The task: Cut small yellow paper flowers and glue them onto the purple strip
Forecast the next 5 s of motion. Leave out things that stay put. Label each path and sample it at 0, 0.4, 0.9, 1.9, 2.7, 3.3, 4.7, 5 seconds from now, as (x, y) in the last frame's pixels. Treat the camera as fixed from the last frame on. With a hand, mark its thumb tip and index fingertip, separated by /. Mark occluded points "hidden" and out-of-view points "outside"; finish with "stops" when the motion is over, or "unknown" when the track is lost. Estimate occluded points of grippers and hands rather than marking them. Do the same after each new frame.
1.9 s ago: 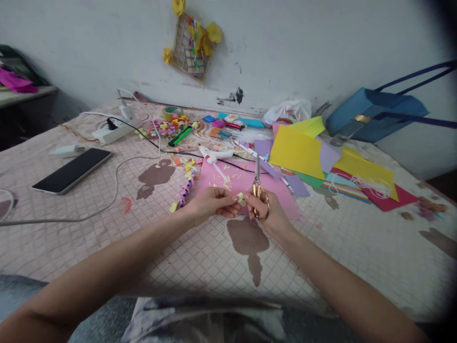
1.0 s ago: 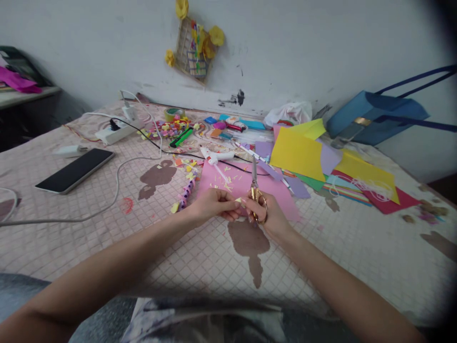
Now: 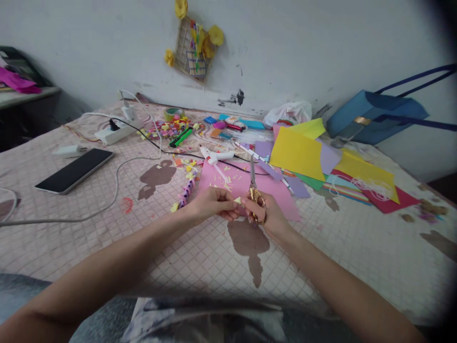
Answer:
gold-handled scissors: (253, 189) (257, 187) (252, 190) (244, 201) (243, 200) (244, 202) (253, 186) (247, 189)
small yellow paper piece: (238, 200) (239, 199) (236, 189) (227, 180) (227, 182) (227, 182) (242, 192) (237, 197)
left hand: (243, 206)/(237, 208) (238, 203)/(236, 205) (234, 193)/(232, 195) (226, 181)/(224, 184) (228, 183)/(224, 185) (227, 183)/(224, 186) (236, 195)/(234, 196) (240, 197)/(234, 200)
right hand: (242, 199)/(247, 207) (243, 197)/(248, 203) (249, 190)/(243, 205) (239, 205)/(243, 218) (239, 206)/(243, 219) (239, 207)/(246, 218) (242, 197)/(246, 199) (239, 201)/(242, 204)

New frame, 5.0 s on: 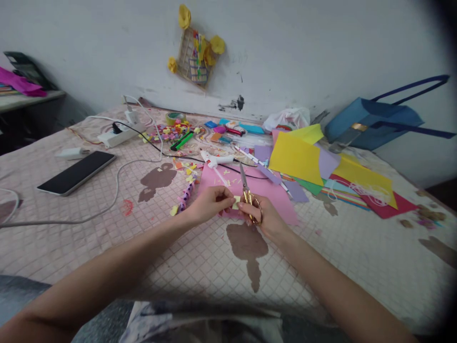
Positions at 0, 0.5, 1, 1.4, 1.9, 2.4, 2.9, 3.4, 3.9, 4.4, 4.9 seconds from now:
gold-handled scissors: (246, 192) (255, 189) (255, 189) (250, 192) (256, 189) (252, 190) (249, 193) (248, 195) (252, 192) stops
left hand: (239, 201)/(233, 204) (239, 210)/(241, 201) (239, 208)/(240, 199) (240, 199)/(233, 202) (240, 207)/(236, 205) (239, 211)/(240, 207) (242, 211)/(235, 207) (240, 209)/(236, 201) (244, 206)/(240, 213) (244, 211)/(241, 215) (243, 212)/(241, 214)
right hand: (238, 204)/(241, 208) (245, 199)/(246, 202) (245, 199)/(247, 203) (241, 201)/(244, 208) (245, 198)/(249, 202) (244, 203)/(246, 205) (241, 204)/(244, 208) (239, 206)/(244, 209) (242, 202)/(245, 208) stops

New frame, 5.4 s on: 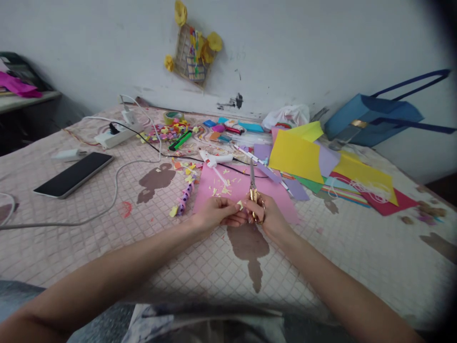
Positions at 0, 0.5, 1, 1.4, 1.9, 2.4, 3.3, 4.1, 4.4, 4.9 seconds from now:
gold-handled scissors: (253, 191) (253, 191) (253, 191) (248, 193) (243, 203) (244, 204) (244, 204) (247, 194) stops
small yellow paper piece: (240, 205) (239, 204) (240, 205) (234, 192) (227, 185) (228, 184) (228, 184) (232, 195) (237, 201) (237, 202)
left hand: (243, 205)/(244, 213) (250, 222)/(247, 219) (243, 205)/(240, 212) (235, 193)/(232, 199) (228, 185)/(226, 190) (228, 185)/(226, 191) (228, 185)/(225, 190) (234, 193)/(230, 197) (239, 200)/(233, 204) (239, 198)/(238, 204)
right hand: (242, 201)/(246, 205) (242, 202)/(246, 204) (243, 201)/(246, 204) (248, 194)/(243, 208) (238, 208)/(247, 220) (238, 209)/(247, 220) (238, 211)/(248, 220) (238, 205)/(242, 210) (240, 204)/(241, 206) (242, 206)/(243, 207)

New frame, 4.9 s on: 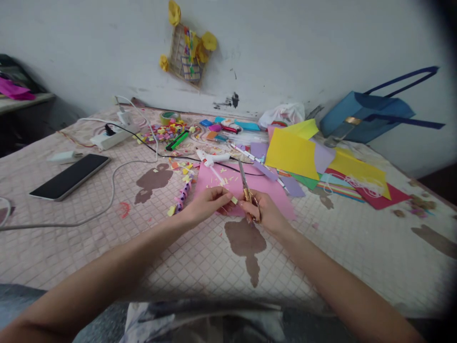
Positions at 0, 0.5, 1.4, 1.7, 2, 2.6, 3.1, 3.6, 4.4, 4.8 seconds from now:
gold-handled scissors: (246, 191) (243, 193) (246, 191) (246, 191) (246, 191) (246, 191) (246, 191) (247, 190) (249, 190) (239, 202)
small yellow paper piece: (234, 200) (232, 202) (235, 201) (235, 200) (235, 201) (234, 201) (235, 204) (234, 203) (229, 190) (224, 182)
left hand: (236, 196)/(234, 202) (236, 199)/(230, 205) (237, 201)/(232, 206) (238, 203)/(232, 208) (240, 204)/(234, 210) (236, 198)/(231, 204) (239, 202)/(233, 208) (237, 199)/(232, 207) (231, 190)/(228, 195) (224, 181)/(222, 187)
right hand: (239, 203)/(240, 205) (235, 205)/(240, 208) (237, 202)/(242, 207) (238, 200)/(243, 207) (237, 201)/(243, 207) (237, 200)/(242, 207) (238, 200)/(242, 207) (237, 199)/(243, 207) (243, 193)/(241, 204) (234, 204)/(240, 217)

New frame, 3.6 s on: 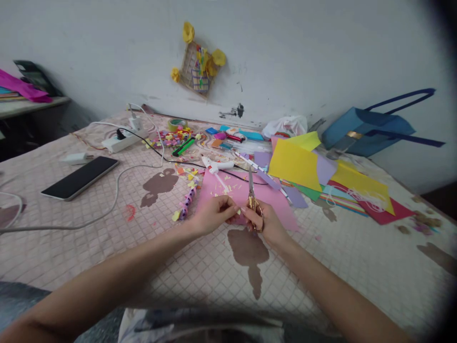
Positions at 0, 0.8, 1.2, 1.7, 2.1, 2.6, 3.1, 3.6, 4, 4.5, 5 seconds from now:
gold-handled scissors: (251, 198) (254, 199) (243, 210) (242, 211) (241, 211) (241, 211) (242, 212) (241, 210) (241, 211) (244, 208) (254, 199)
small yellow paper piece: (239, 211) (234, 197) (229, 190) (228, 189) (229, 189) (229, 189) (229, 188) (229, 188) (228, 188) (230, 189) (239, 204)
left hand: (242, 207)/(236, 215) (236, 198)/(233, 203) (230, 189)/(227, 194) (229, 189)/(226, 194) (229, 190)/(227, 194) (229, 190)/(227, 194) (229, 188)/(227, 193) (228, 188)/(226, 192) (227, 187)/(227, 191) (230, 187)/(226, 192) (239, 203)/(236, 207)
right hand: (242, 207)/(247, 215) (248, 202)/(245, 212) (239, 212)/(244, 226) (236, 214)/(244, 228) (236, 215)/(243, 228) (237, 215)/(244, 228) (236, 214)/(243, 227) (236, 215)/(244, 228) (237, 214)/(245, 228) (244, 209)/(240, 226) (241, 209)/(241, 211)

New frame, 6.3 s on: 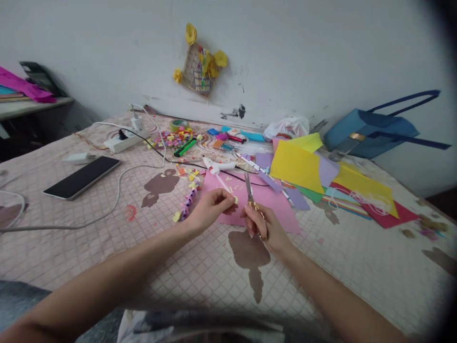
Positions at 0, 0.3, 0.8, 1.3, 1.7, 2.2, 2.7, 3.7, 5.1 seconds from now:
gold-handled scissors: (251, 201) (243, 212) (242, 213) (243, 214) (242, 213) (242, 212) (243, 214) (250, 206) (245, 212)
small yellow paper piece: (236, 200) (231, 193) (231, 191) (230, 192) (230, 191) (231, 192) (230, 192) (243, 207) (232, 192)
left hand: (238, 199)/(234, 203) (232, 191)/(230, 195) (230, 190)/(228, 195) (230, 190)/(227, 194) (230, 190)/(228, 194) (230, 190)/(229, 195) (230, 191)/(229, 195) (240, 206)/(243, 208) (232, 190)/(230, 195)
right hand: (246, 207)/(245, 220) (239, 214)/(241, 228) (238, 217)/(245, 231) (237, 216)/(245, 230) (238, 216)/(245, 231) (237, 216)/(246, 230) (238, 216)/(245, 230) (246, 208)/(244, 220) (239, 216)/(246, 230)

